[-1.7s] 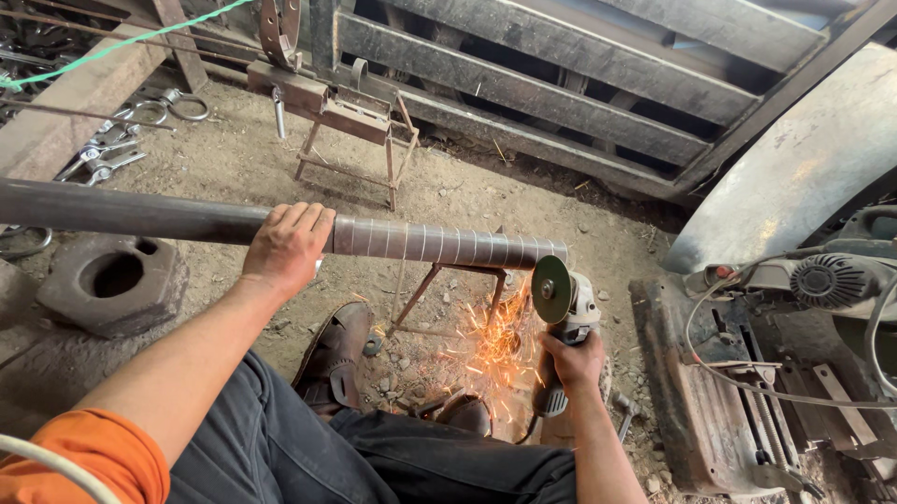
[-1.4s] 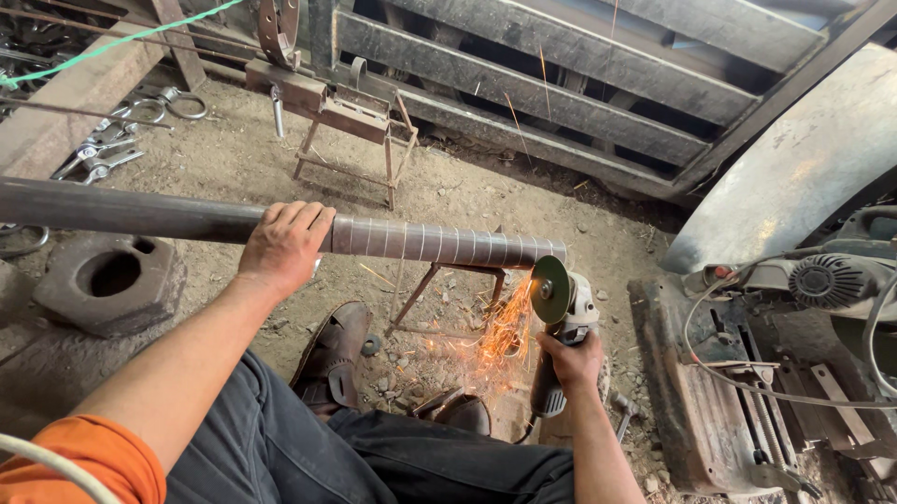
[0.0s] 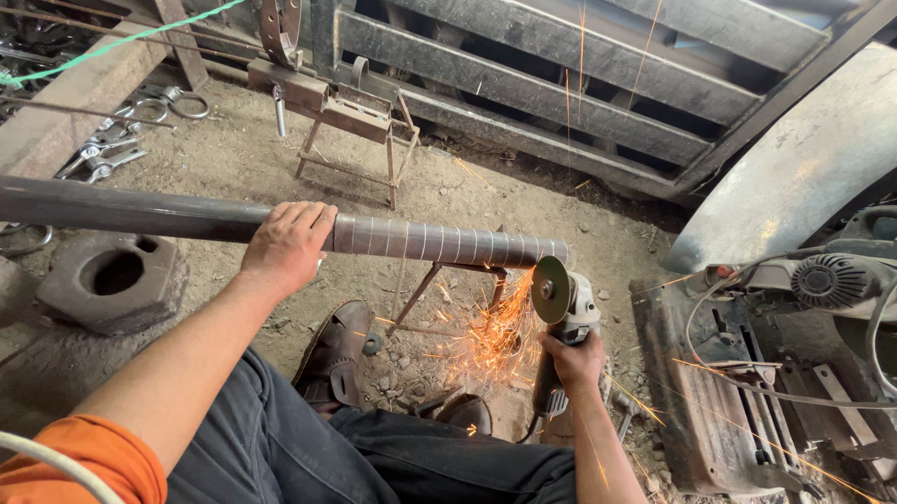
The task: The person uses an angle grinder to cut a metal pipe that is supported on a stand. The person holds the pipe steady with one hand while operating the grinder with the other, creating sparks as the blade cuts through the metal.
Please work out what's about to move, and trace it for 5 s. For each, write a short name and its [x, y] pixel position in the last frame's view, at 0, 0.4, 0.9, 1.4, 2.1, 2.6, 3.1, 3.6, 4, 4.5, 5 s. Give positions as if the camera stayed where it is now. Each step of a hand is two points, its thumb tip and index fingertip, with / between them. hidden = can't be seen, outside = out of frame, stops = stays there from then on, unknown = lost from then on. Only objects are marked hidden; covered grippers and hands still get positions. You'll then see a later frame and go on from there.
left hand: [325, 253]/[330, 206] [323, 249]/[333, 206] [324, 252]/[330, 208] [319, 250]/[331, 205] [321, 256]/[334, 205] [321, 255]/[333, 206] [318, 254]/[332, 205] [319, 254]/[335, 207] [312, 232]/[331, 204] [322, 250]/[328, 203] [322, 254]/[330, 207]

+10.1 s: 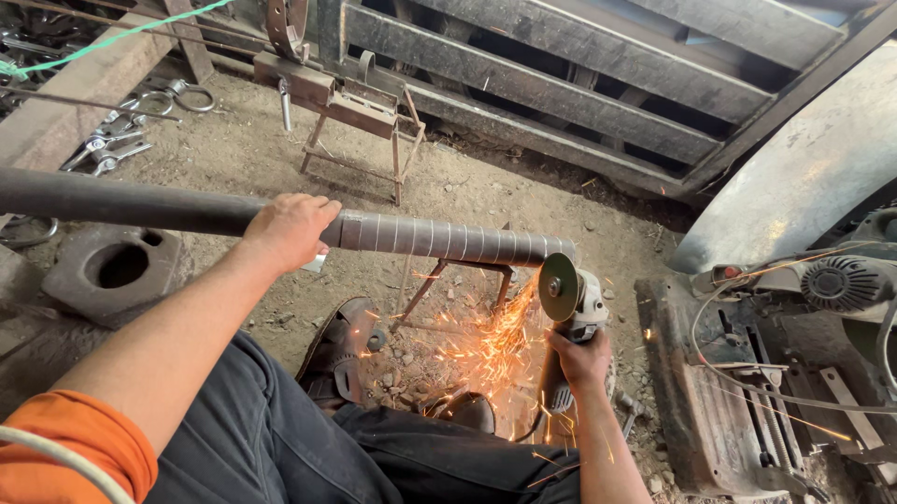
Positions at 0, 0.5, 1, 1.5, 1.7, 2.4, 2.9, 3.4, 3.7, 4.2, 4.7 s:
long metal pipe with white marks: [294, 224] [295, 223] [295, 224] [296, 224] [296, 225] [294, 225] [294, 223] [297, 224] [291, 220] [295, 219] [314, 223]
left hand: [324, 254]/[334, 205] [328, 254]/[335, 204] [326, 251]/[334, 201] [324, 243]/[334, 201] [326, 248]/[335, 204] [324, 251]/[334, 204] [315, 225]/[329, 202] [318, 226]/[332, 206] [296, 224]/[322, 198] [295, 227]/[316, 197] [324, 247]/[333, 200]

